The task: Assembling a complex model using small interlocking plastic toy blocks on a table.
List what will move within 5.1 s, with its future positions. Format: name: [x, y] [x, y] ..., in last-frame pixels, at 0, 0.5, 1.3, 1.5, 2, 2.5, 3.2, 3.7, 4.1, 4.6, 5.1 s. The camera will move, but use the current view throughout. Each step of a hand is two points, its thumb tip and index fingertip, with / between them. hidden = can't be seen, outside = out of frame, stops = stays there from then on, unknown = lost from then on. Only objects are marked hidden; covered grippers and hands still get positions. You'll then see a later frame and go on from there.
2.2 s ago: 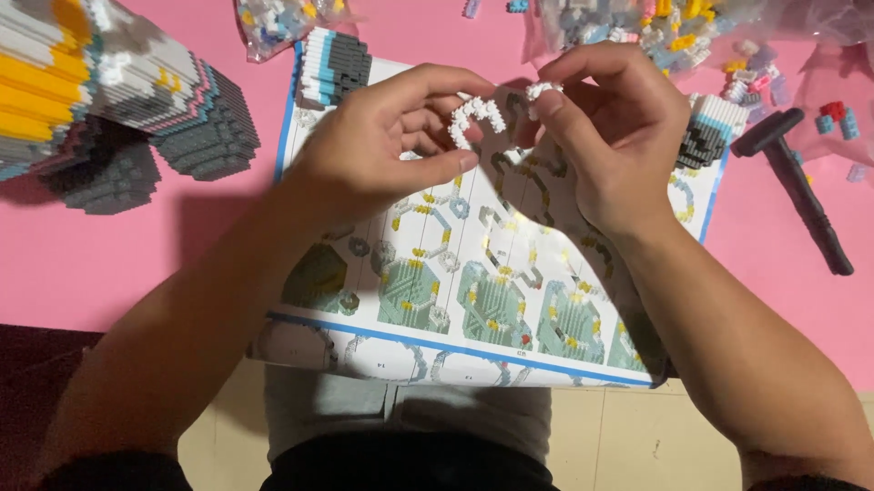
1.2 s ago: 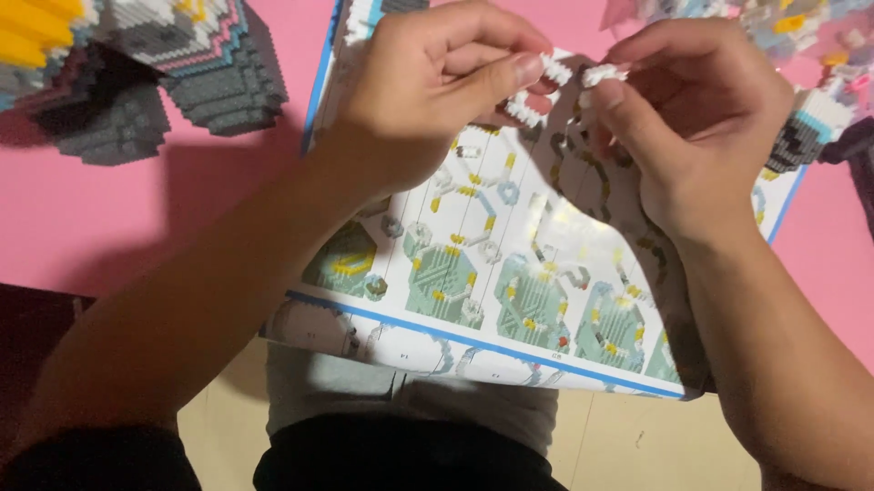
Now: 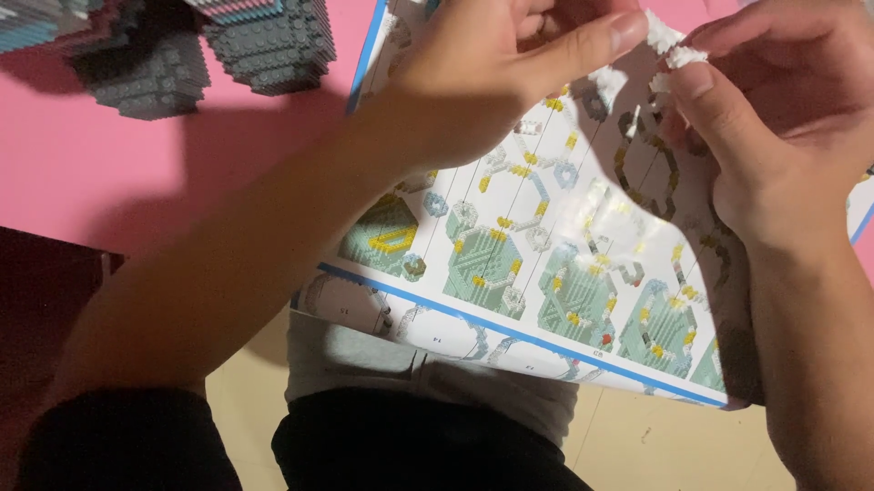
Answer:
white C-shaped block assembly: [638, 48] [620, 67] [623, 85] [624, 85] [621, 80] [619, 83] [618, 75] [621, 89] stops
small white block assembly: [681, 60] [682, 58] [664, 71] [663, 70] [667, 64] [669, 76] [671, 74] [675, 74] [673, 75] stops
left hand: [636, 28]/[632, 44] [624, 64]/[644, 33] [628, 82]/[627, 74] [620, 87]/[624, 75] [624, 82]/[629, 59] [622, 84]/[649, 64] [612, 67]/[572, 102] [615, 84]/[632, 73] [615, 83]/[651, 61] [624, 85]/[649, 64] [625, 87]/[643, 59]
right hand: [680, 61]/[723, 50] [683, 56]/[711, 46] [661, 60]/[678, 56] [657, 62]/[678, 55] [668, 57]/[677, 42] [677, 75]/[673, 37] [649, 92]/[664, 44] [649, 85]/[667, 59] [643, 92]/[672, 58] [642, 92]/[680, 68] [645, 87]/[682, 71]

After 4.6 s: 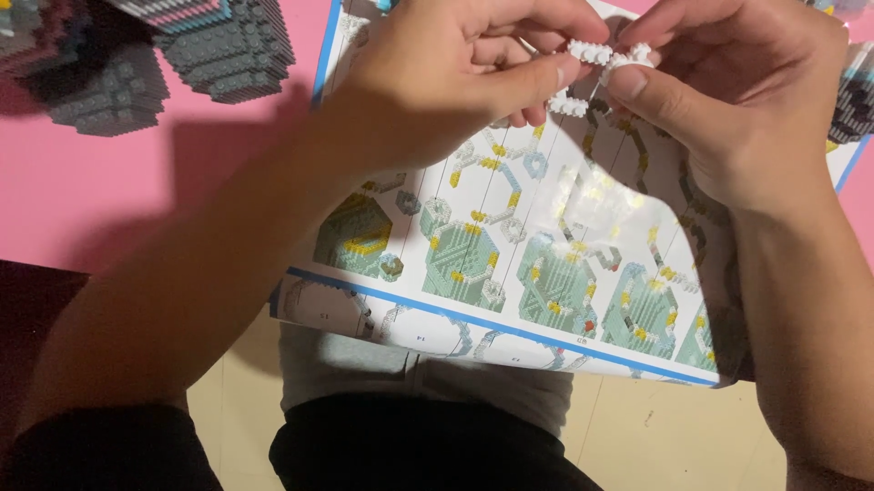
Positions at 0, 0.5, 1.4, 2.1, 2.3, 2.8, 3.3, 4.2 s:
white C-shaped block assembly: [576, 71] [577, 70] [595, 49] [603, 37] [605, 36] [605, 37] [602, 40] [597, 39]
small white block assembly: [631, 57] [626, 58] [646, 38] [630, 42] [630, 42] [630, 43] stops
left hand: [576, 68]/[601, 45] [577, 69]/[594, 41] [588, 60]/[607, 24] [590, 59]/[610, 15] [594, 55]/[609, 16] [597, 57]/[608, 19] [593, 61]/[606, 23] [589, 56]/[601, 27]
right hand: [601, 75]/[636, 48] [604, 69]/[638, 51] [629, 48]/[672, 25] [611, 52]/[655, 31] [615, 51]/[658, 29] [613, 55]/[656, 35] stops

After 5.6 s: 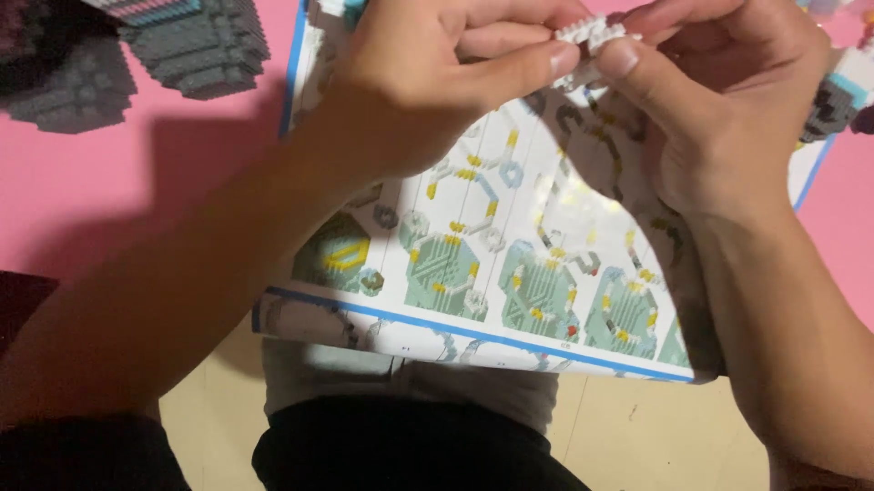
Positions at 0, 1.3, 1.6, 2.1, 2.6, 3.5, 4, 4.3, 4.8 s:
white C-shaped block assembly: [578, 41] [568, 38] [566, 34] [568, 40] [575, 21] [581, 16] stops
left hand: [570, 56]/[596, 7] [564, 52]/outside [561, 50]/outside [558, 47]/[589, 13] [570, 33]/[593, 7] stops
right hand: [597, 38]/[637, 30] [598, 34]/[646, 26] [605, 24]/[645, 19] [614, 34]/[654, 10] [605, 39]/[654, 0] [625, 40]/[643, 23] [616, 47]/[634, 26] [615, 47]/[633, 27] [609, 51]/[628, 31]

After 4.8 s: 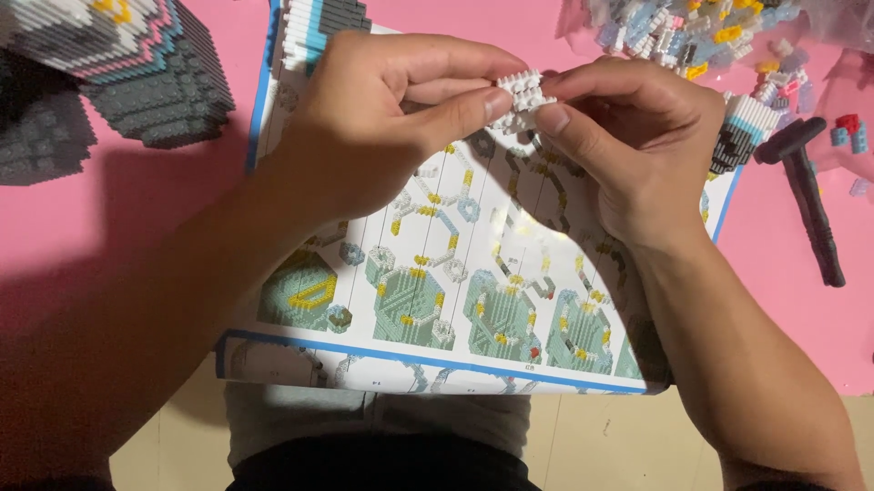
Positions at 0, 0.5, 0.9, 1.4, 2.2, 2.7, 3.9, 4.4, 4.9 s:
white C-shaped block assembly: [513, 90] [514, 88] [513, 90] [516, 82] [515, 114] [509, 115] [499, 105] [504, 108] [489, 93]
small white block assembly: [534, 102] [535, 99] [534, 100] [540, 96] [595, 98] [576, 118] [582, 135] [579, 118] [561, 108]
left hand: [504, 97]/[519, 73] [507, 98]/[522, 73] [517, 108]/[523, 72] [517, 104]/[521, 65] [507, 120]/[509, 63] [503, 121]/[512, 128] [504, 115]/[493, 117] [521, 128]/[518, 119] [483, 72]/[504, 80]
right hand: [541, 109]/[556, 92] [542, 105]/[559, 89] [540, 106]/[556, 92] [543, 109]/[560, 91] [618, 102]/[572, 93] [535, 105]/[541, 122] [540, 135]/[547, 130] [531, 106]/[547, 92] [569, 106]/[546, 58]

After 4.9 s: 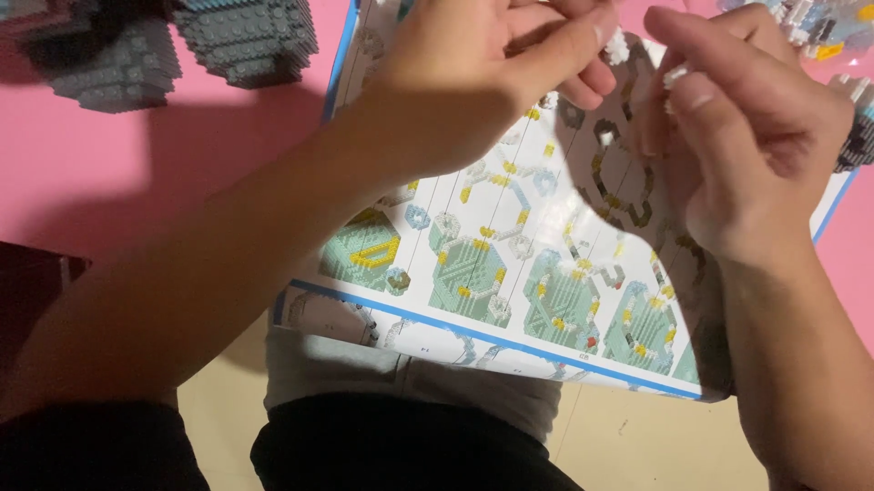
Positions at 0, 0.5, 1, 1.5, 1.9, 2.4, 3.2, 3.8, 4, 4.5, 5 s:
white C-shaped block assembly: [609, 50] [631, 33] [660, 38] [666, 43] stops
small white block assembly: [675, 79] [653, 69] [656, 68] stops
left hand: [613, 24]/[624, 38] [608, 31]/outside [632, 54]/[644, 25] [640, 58]/[642, 33] stops
right hand: [684, 77]/[668, 18] [634, 87]/[673, 51] [642, 88]/[680, 63] [646, 85]/[681, 70] [645, 86]/[681, 75] [646, 88]/[681, 75] [645, 89]/[676, 69] stops

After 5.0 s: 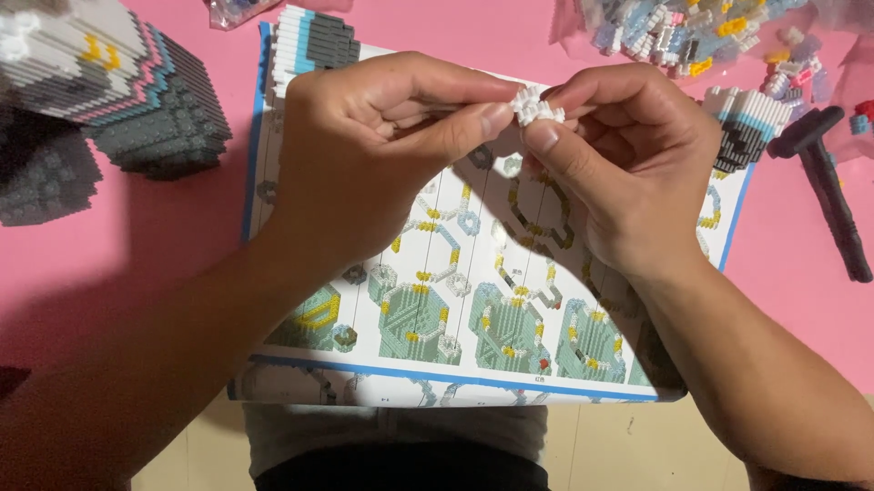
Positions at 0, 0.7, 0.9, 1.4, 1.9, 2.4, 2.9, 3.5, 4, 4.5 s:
white C-shaped block assembly: [524, 100] [517, 96] [520, 101] [505, 110] [506, 119] [506, 119] [513, 114] [507, 116] [492, 108] [495, 110]
small white block assembly: [544, 113] [536, 107] [536, 109] [523, 108] [520, 112] [523, 107] [532, 101] [534, 101] [535, 93] [528, 101]
left hand: [506, 114]/[506, 92] [498, 110]/[498, 74] [499, 112]/[498, 76] [496, 129]/[503, 104] [507, 139]/[504, 142] [508, 150]/[496, 138] [508, 140]/[502, 138] [491, 135]/[496, 125] [482, 123]/[479, 131] [482, 122]/[476, 132]
right hand: [533, 125]/[557, 107] [524, 123]/[544, 105] [521, 124]/[542, 105] [533, 119]/[525, 96] [530, 121]/[524, 92] [534, 108]/[533, 87] [523, 125]/[527, 108] [518, 115]/[530, 113] [521, 109]/[536, 103] [513, 119]/[525, 114]

